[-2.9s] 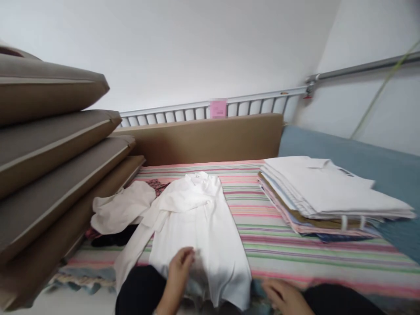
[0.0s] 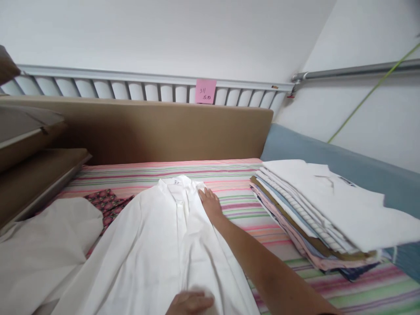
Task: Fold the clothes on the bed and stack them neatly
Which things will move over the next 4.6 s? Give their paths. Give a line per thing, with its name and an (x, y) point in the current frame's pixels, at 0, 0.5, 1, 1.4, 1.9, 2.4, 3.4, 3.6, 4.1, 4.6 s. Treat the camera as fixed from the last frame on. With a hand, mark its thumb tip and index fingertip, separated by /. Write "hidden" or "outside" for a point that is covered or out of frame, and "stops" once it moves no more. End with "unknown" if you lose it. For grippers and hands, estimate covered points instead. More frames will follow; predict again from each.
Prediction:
white long-sleeved shirt: (169, 258) (171, 255) (171, 265) (168, 283) (170, 293) (171, 296) (174, 290) (173, 293) (171, 285) (171, 286)
right hand: (201, 199)/(200, 191) (196, 191)/(199, 192) (203, 190)/(205, 190) (242, 247)/(237, 248) outside outside outside outside outside outside

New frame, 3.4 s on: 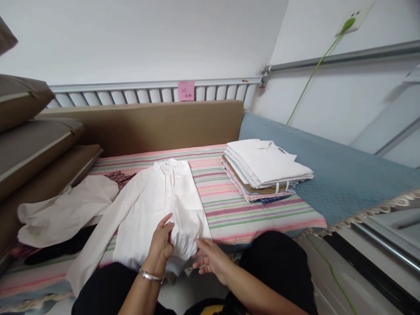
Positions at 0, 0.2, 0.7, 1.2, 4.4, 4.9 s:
white long-sleeved shirt: (163, 214) (162, 215) (162, 215) (162, 215) (167, 208) (171, 209)
right hand: (197, 237)/(196, 245) (195, 235)/(196, 240) (196, 258)/(196, 258) (200, 250)/(201, 254) (188, 163)/(190, 163) (189, 162)/(190, 163)

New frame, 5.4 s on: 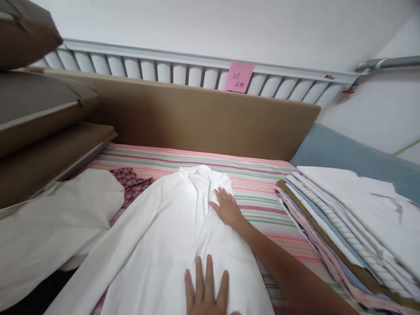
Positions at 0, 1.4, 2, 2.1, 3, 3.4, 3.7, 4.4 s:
white long-sleeved shirt: (187, 249) (185, 258) (190, 303) (192, 281) (191, 275) (208, 291) (211, 295) (210, 277)
right hand: (211, 201)/(215, 189) outside outside (81, 286)/(63, 269) (145, 179)/(137, 181) (225, 174)/(220, 177) (239, 190)/(234, 188) (268, 238)/(258, 233)

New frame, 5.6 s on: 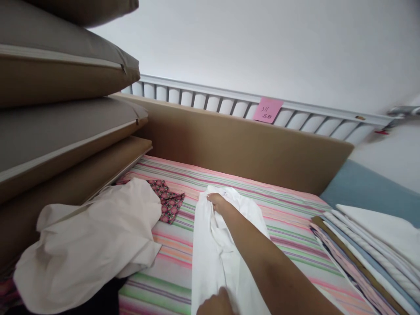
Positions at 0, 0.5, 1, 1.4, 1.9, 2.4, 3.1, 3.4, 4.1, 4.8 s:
white long-sleeved shirt: (230, 261) (228, 259) (228, 261) (253, 291) (250, 313) outside outside outside outside outside

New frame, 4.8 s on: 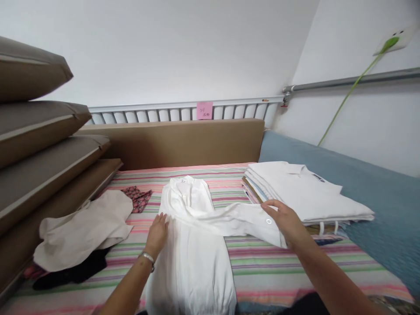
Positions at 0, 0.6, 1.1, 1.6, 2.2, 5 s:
white long-sleeved shirt: (192, 242) (195, 235) (190, 233) (190, 239) (191, 251) (191, 250)
left hand: (166, 222)/(167, 215) (175, 201)/(172, 194) (173, 202)/(171, 196) (173, 247)/(174, 248) (146, 309)/(139, 303) (155, 305)/(176, 279)

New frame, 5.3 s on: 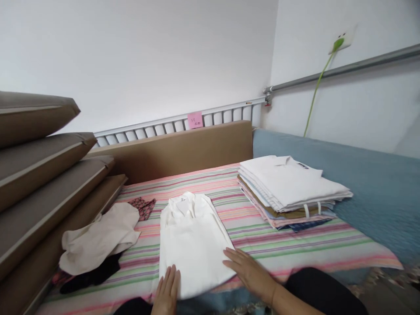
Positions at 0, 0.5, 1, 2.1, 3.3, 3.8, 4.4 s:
white long-sleeved shirt: (193, 245) (198, 267) (191, 256) (193, 242) (204, 248) (207, 250) (207, 247)
left hand: (163, 295)/(179, 274) outside/(174, 311) (156, 251)/(153, 261) (176, 225)/(176, 222) (164, 248)/(163, 245) unknown
right hand: (235, 271)/(223, 265) (247, 301)/(237, 304) (216, 230)/(216, 234) (195, 217)/(194, 213) (241, 231)/(238, 227) (232, 222)/(229, 216) (230, 223)/(234, 224)

